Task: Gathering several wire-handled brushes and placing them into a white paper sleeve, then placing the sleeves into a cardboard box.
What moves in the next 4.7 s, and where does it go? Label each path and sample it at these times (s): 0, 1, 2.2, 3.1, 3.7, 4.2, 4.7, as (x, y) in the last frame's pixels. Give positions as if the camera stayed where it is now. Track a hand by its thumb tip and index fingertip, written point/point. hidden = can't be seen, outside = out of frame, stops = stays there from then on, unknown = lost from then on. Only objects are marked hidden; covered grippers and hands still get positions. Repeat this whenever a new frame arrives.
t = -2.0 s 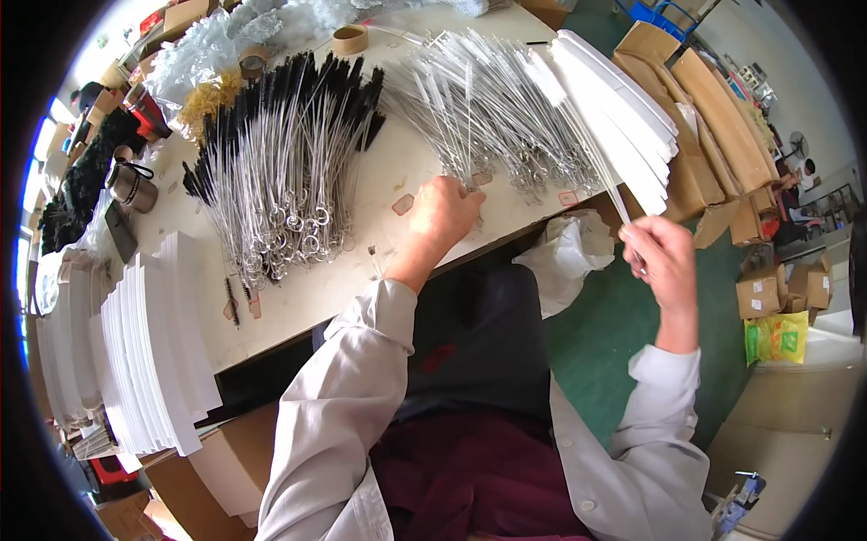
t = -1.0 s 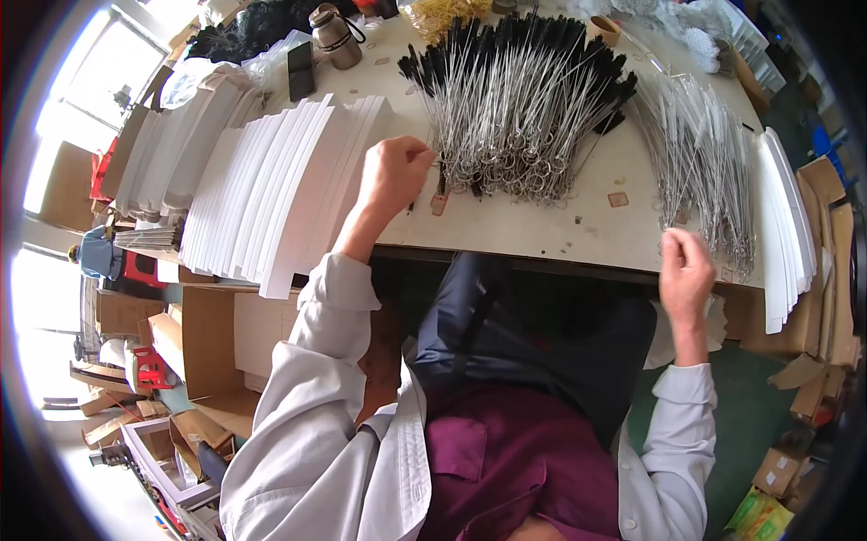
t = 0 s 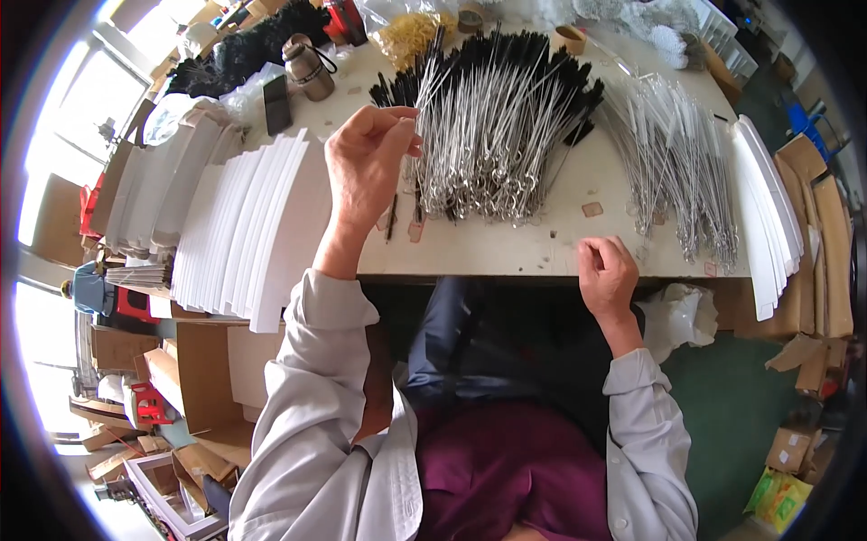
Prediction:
bunch of black-bristled wire brushes: (423, 101) (538, 135) (653, 251) (654, 212) (616, 208) stops
left hand: (408, 127)/(409, 135) (452, 242)/(443, 250) (576, 350)/(572, 359) (630, 242)/(618, 231) (586, 226)/(589, 207) (583, 228)/(588, 210) (592, 232)/(601, 216)
right hand: (586, 244)/(588, 247) (540, 143)/(484, 142) (668, 246)/(634, 232) (651, 250)/(645, 248) (674, 222)/(679, 215) (749, 289)/(765, 269) (752, 301)/(785, 285)

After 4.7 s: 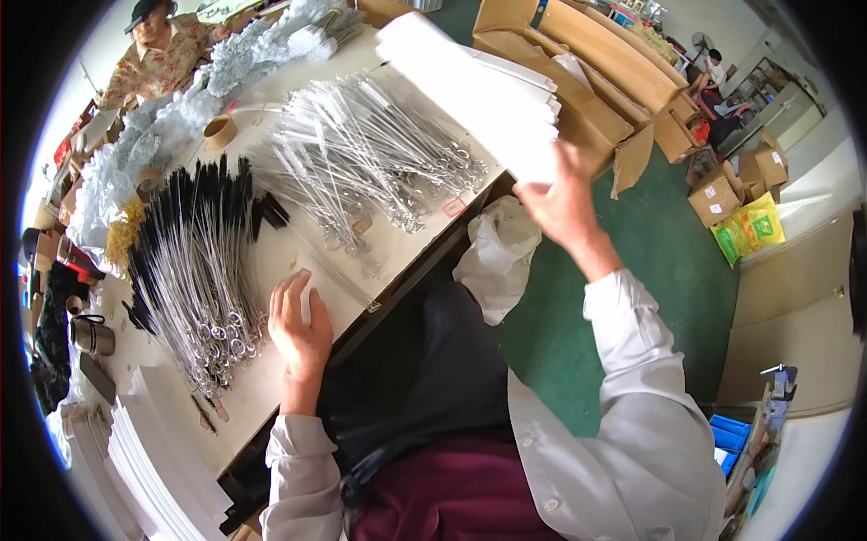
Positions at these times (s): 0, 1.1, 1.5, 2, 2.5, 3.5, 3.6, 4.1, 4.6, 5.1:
long white paper sleeve: (474, 97) (298, 397) (294, 417) (293, 430) (298, 433) (309, 398) (300, 394) (271, 380) (283, 382) (279, 386)
left hand: (318, 296)/(311, 279) (334, 381)/(309, 339) (338, 386)/(312, 350) (341, 399)/(316, 365) (350, 402)/(327, 370) (322, 415)/(287, 381) (320, 404)/(286, 374) (290, 391)/(256, 366) (300, 396)/(265, 370) (261, 439)/(238, 411)
right hand: (526, 184)/(547, 138) (388, 339)/(382, 307) (365, 366)/(365, 335) (357, 369)/(360, 363) (369, 394)/(341, 359) (339, 385)/(317, 362) (338, 377)/(313, 354) (324, 344)/(287, 336) (331, 361)/(295, 335) (337, 344)/(306, 317)

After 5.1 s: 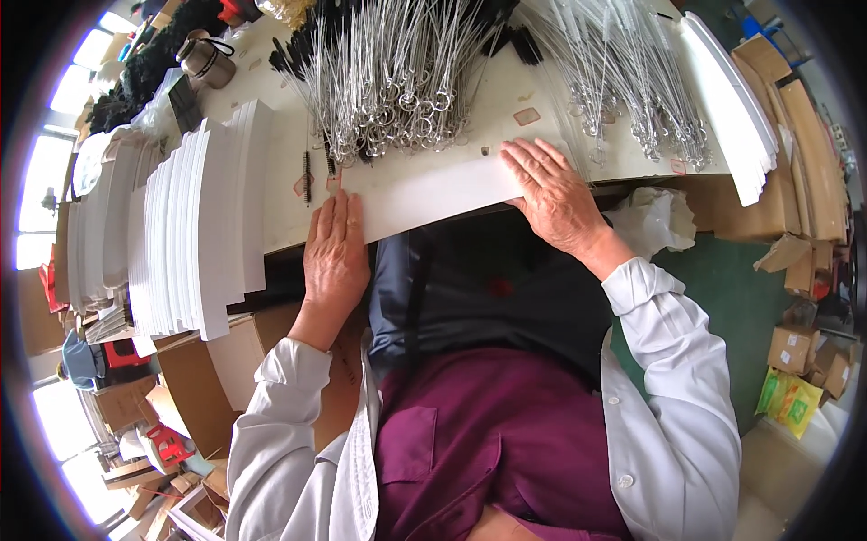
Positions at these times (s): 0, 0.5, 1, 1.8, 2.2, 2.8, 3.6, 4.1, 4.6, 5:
long white paper sleeve: (436, 193) (399, 266) (423, 278) (428, 301) (429, 304) (433, 308) (438, 318) stops
left hand: (352, 238)/(353, 195) (439, 262)/(422, 210) (451, 286)/(424, 238) (452, 308)/(434, 256) (469, 296)/(456, 239) (467, 299)/(463, 255) (475, 302)/(455, 262) (478, 303)/(461, 271) (477, 304)/(462, 279) (476, 305)/(457, 271)
right hand: (511, 197)/(505, 151) (473, 246)/(455, 210) (494, 246)/(506, 212) (481, 258)/(479, 255) (471, 274)/(473, 277) (469, 281)/(474, 275) (474, 275)/(469, 277) (471, 277)/(475, 279) (474, 274)/(480, 283) (463, 295)/(464, 266)

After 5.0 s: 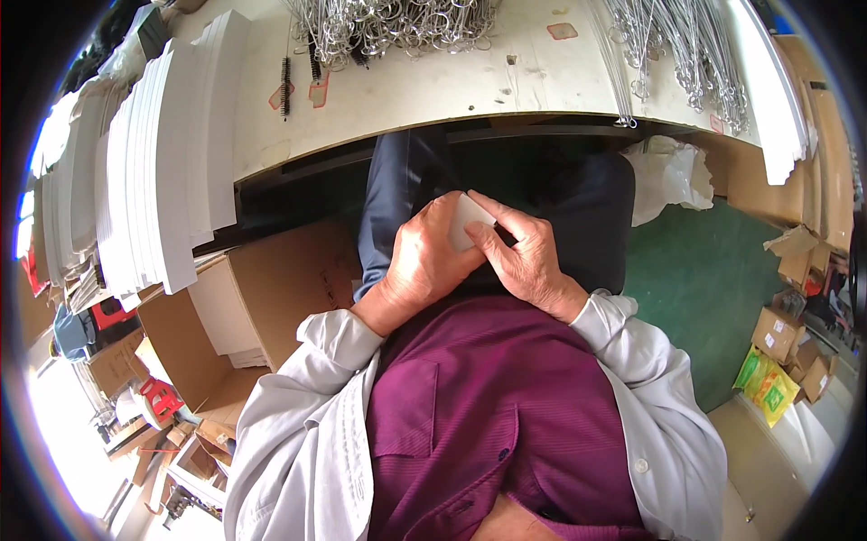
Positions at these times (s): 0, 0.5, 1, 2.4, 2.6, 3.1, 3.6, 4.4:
bunch of black-bristled wire brushes: (607, 50) (607, 50) (607, 50) (607, 50) (607, 50) (607, 50) (584, 28) (583, 4)
long white paper sleeve: (442, 253) (436, 248) (351, 199) (257, 118) stops
bunch of white-bristled wire brushes: hidden hidden hidden hidden (652, 17) (657, 20) (651, 4) (645, 46)
left hand: (482, 237)/(463, 196) (482, 231)/(462, 189) (391, 184)/(349, 154) (603, 145)/(581, 130) (598, 157)/(572, 130) (614, 131)/(619, 133) (596, 117)/(591, 126) (582, 26)/(575, 33)
right hand: (470, 225)/(472, 191) (479, 208)/(473, 185) (495, 157)/(488, 142) (621, 66)/(637, 74) (627, 71)/(638, 72) (641, 44)/(629, 46) (662, 6)/(630, 7) (648, 62)/(626, 57)

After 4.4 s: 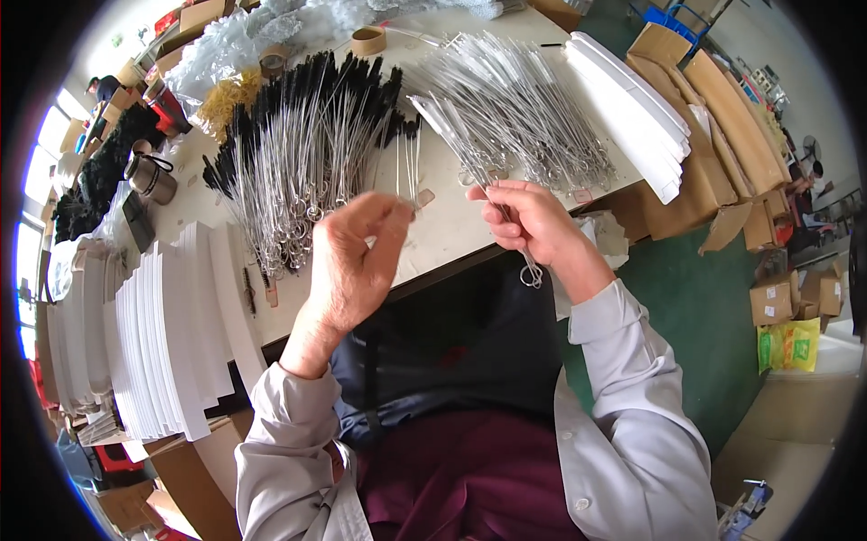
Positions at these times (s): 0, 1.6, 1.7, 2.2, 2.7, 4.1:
bunch of black-bristled wire brushes: (409, 187) (406, 198) (402, 202) (384, 232) (426, 309) (423, 319)
bunch of white-bristled wire brushes: (481, 179) (520, 220) (514, 222) (523, 233) (432, 261) (424, 313)
left hand: (401, 216)/(405, 219) (426, 199)/(388, 204) (422, 229)/(384, 232) (365, 261)/(359, 265) (353, 329)/(363, 322) (406, 295)/(416, 300)
right hand: (487, 191)/(471, 198) (525, 242)/(508, 248) (522, 242)/(503, 246) (528, 255)/(509, 260) (472, 272)/(472, 271) (447, 336)/(435, 332)

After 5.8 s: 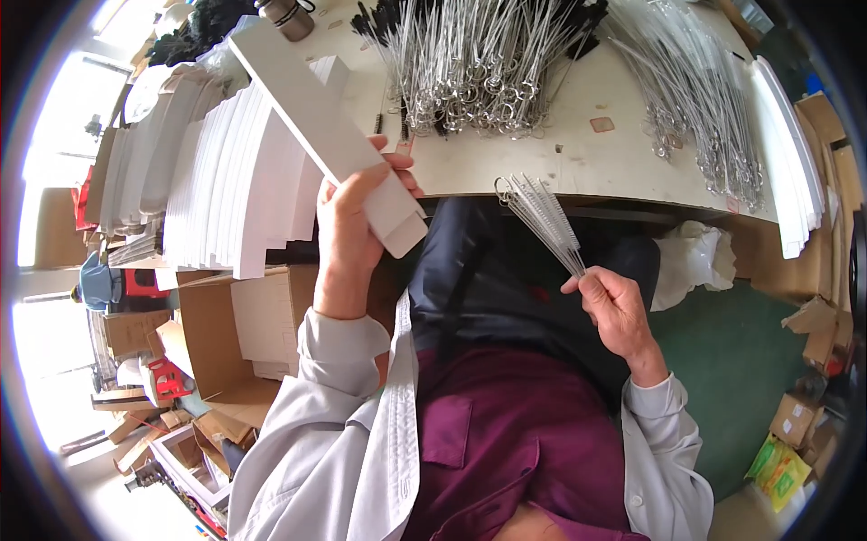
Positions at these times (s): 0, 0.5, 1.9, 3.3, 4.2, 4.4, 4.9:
bunch of black-bristled wire brushes: (562, 262) (566, 271) (589, 259) (565, 286) (545, 263) (556, 257) hidden
long white paper sleeve: (328, 135) (446, 115) (438, 97) (410, 101) (477, 144) (473, 142) (486, 150)
bunch of white-bristled wire brushes: (572, 257) (575, 266) (596, 257) (573, 282) (547, 260) (559, 254) hidden
left hand: (380, 166)/(384, 142) (504, 189)/(502, 169) (510, 142)/(502, 141) (461, 120)/(484, 120) (503, 174)/(523, 179) (485, 154)/(506, 160) (504, 162)/(530, 164)
right hand: (585, 275)/(570, 290) (584, 287)/(569, 311) (601, 278)/(589, 279) (585, 302)/(570, 326) (552, 268)/(544, 289) (551, 283)/(559, 278) (594, 233)/(589, 235)

